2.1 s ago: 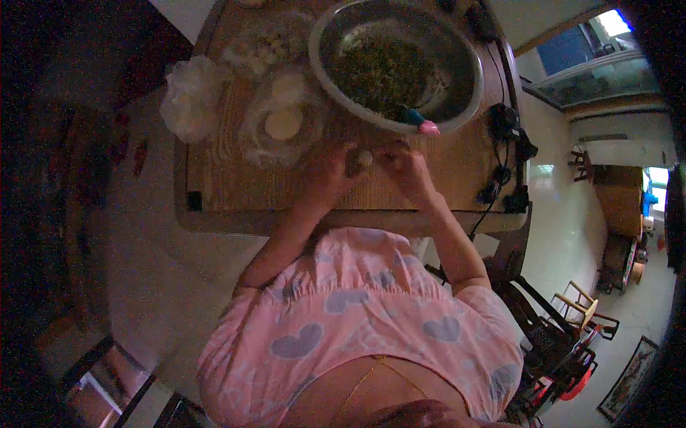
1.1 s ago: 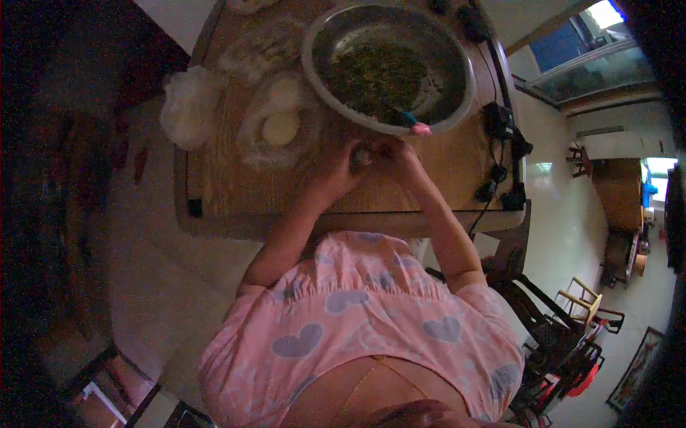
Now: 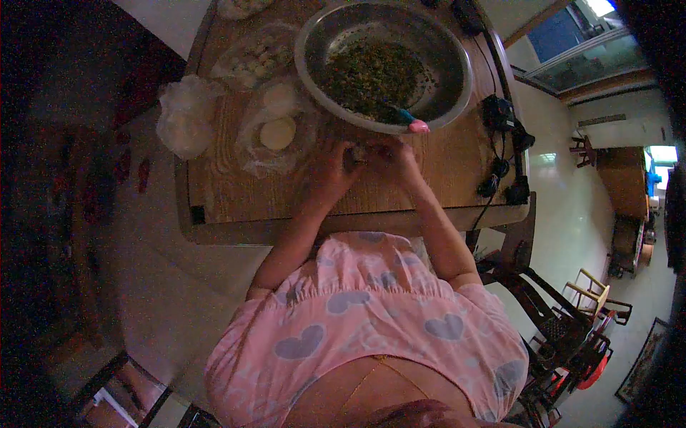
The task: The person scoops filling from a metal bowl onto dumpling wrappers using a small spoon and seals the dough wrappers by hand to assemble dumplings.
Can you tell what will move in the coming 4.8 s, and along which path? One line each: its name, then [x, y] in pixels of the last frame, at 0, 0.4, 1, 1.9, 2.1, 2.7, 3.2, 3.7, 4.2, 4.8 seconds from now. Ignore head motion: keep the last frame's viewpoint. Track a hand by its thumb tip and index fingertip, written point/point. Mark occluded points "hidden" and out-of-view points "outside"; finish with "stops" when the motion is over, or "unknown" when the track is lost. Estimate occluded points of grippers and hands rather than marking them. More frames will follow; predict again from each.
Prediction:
small round dumpling: [359, 154] [360, 154] [362, 152] [359, 157] [335, 148] hidden hidden hidden hidden hidden
round dough wrapper: hidden hidden hidden hidden hidden hidden hidden [283, 122] [350, 135] [369, 144]
left hand: [362, 165]/[351, 145] [357, 160]/[346, 144] [361, 162]/[351, 143] [360, 165]/[351, 152] [338, 158]/[325, 143] [346, 140]/[331, 120] [368, 173]/[369, 160] [292, 131]/[281, 125] [341, 131]/[340, 130] [368, 147]/[363, 144]
right hand: [373, 144]/[372, 139] [380, 151]/[381, 140] [392, 151]/[392, 146] [391, 150]/[391, 143] [389, 154]/[389, 143] [387, 155]/[388, 147] [362, 182]/[361, 173] [376, 156]/[380, 155] [375, 152]/[377, 153] [383, 145]/[384, 138]

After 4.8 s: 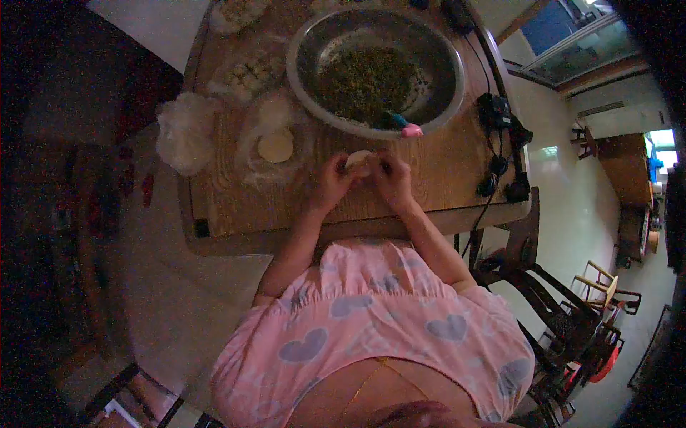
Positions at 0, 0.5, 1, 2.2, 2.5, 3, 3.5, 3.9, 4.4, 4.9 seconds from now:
left hand: [359, 166]/[353, 163] [352, 160]/[348, 153] [350, 160]/[349, 151] [358, 161]/[357, 155] [353, 160]/[357, 154] [352, 161]/[349, 155] [354, 158]/[351, 149] [364, 172]/[362, 155] [343, 157]/[343, 154] [343, 154]/[347, 150]
right hand: [374, 163]/[375, 155] [368, 163]/[370, 156] [369, 162]/[372, 157] [376, 157]/[377, 153] [377, 157]/[378, 150] [371, 159]/[370, 150] [374, 156]/[375, 149] [379, 153]/[378, 148] [383, 155]/[388, 144] [398, 123]/[401, 113]

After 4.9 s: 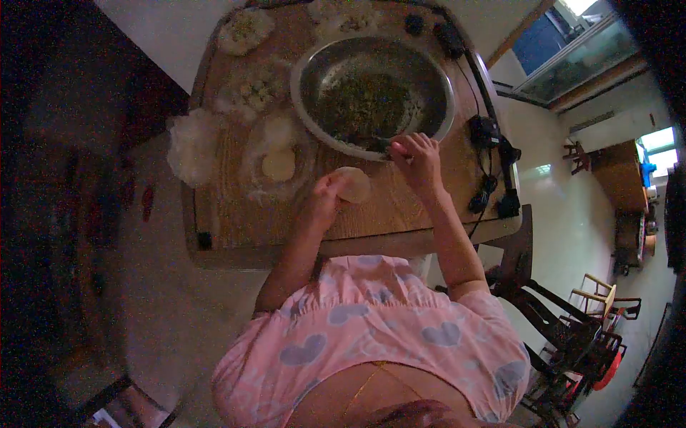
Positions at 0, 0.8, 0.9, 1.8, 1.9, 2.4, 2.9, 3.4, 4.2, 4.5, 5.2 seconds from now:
round dough wrapper: [350, 185] [344, 179] [344, 179] [345, 179] [345, 178] [340, 175] [342, 181] [342, 185] [342, 187] [342, 187] [325, 185]
small spoon with teal and pink handle: [386, 143] [400, 144] [402, 143] [387, 142] [376, 137] [381, 140] [374, 172] [374, 146] [405, 119] [400, 118] [395, 134]
left hand: [345, 176]/[348, 173] [327, 171]/[346, 168] [329, 171]/[348, 169] [332, 168]/[351, 167] [331, 169]/[350, 166] [329, 166]/[344, 161] [341, 176]/[347, 167] [338, 179]/[347, 175] [339, 183]/[349, 176] [332, 182]/[338, 180] [317, 180]/[326, 176]
right hand: [393, 149]/[396, 140] [419, 133]/[416, 145] [424, 133]/[421, 143] [406, 138]/[399, 138] [398, 132]/[390, 132] [401, 135]/[394, 136] [393, 171]/[390, 167] [391, 149]/[391, 139] [415, 116]/[411, 109] [404, 116]/[401, 107] [360, 185]/[352, 173]

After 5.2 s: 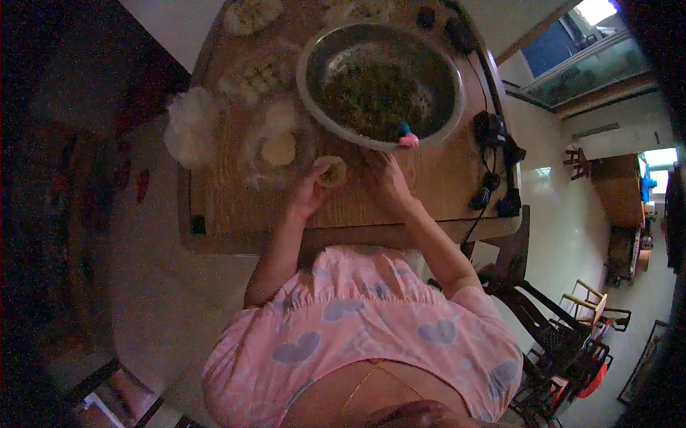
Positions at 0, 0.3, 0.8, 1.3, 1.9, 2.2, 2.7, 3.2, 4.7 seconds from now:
round dough wrapper: [330, 171] [325, 166] [330, 162] [335, 174] [339, 166] [351, 170] [355, 176] stops
left hand: [323, 166]/[331, 162] [320, 160]/[332, 156] [323, 155]/[334, 151] [325, 163]/[339, 163] [328, 155]/[341, 156] [343, 162]/[354, 161] [346, 166]/[358, 164] [347, 164]/[359, 164] [356, 175]/[359, 169]
right hand: [365, 174]/[358, 161] [368, 200]/[359, 188] [381, 196]/[375, 181] [367, 182]/[369, 170] [371, 170]/[373, 167] [362, 170]/[362, 165] [381, 176]/[382, 166] [376, 180]/[375, 170] [373, 178]/[376, 173]

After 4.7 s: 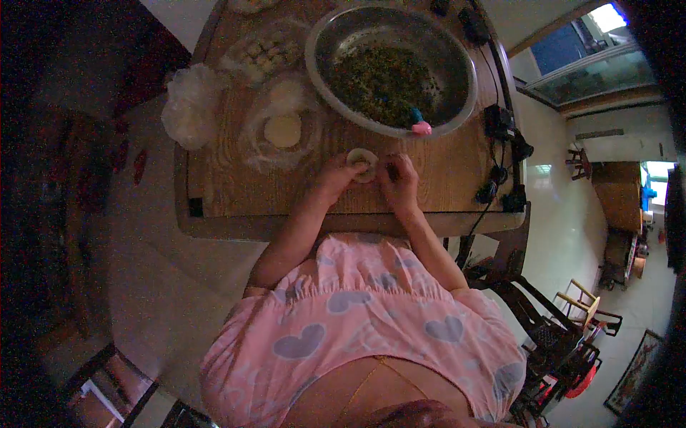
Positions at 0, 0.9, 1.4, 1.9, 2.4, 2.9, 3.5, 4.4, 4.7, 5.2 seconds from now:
right hand: [382, 166]/[385, 161] [376, 177]/[375, 166] [374, 173]/[382, 159] [376, 173]/[380, 168] [377, 170]/[381, 164] [376, 175]/[379, 167] [376, 168]/[379, 163] [375, 171]/[379, 158] [376, 178]/[376, 161] [372, 171]/[376, 163]

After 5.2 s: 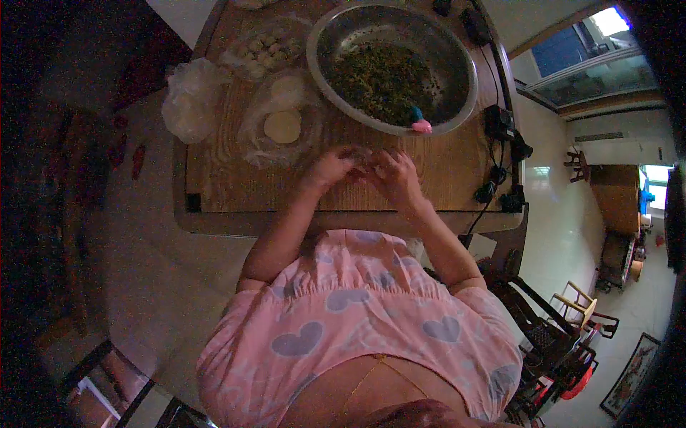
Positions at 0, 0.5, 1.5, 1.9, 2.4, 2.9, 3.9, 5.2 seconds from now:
left hand: [364, 157]/[367, 157] [360, 154]/[359, 151] [357, 149]/[364, 149] [364, 149]/[366, 151] [366, 160]/[371, 156] [364, 150]/[370, 151] [372, 160]/[368, 146] [376, 166]/[372, 154]
right hand: [370, 168]/[374, 160] [364, 170]/[368, 161] [370, 164]/[372, 156] [369, 165]/[372, 158] [370, 164]/[369, 156] [371, 165]/[375, 157] [380, 159]/[383, 151] [384, 162]/[384, 153]

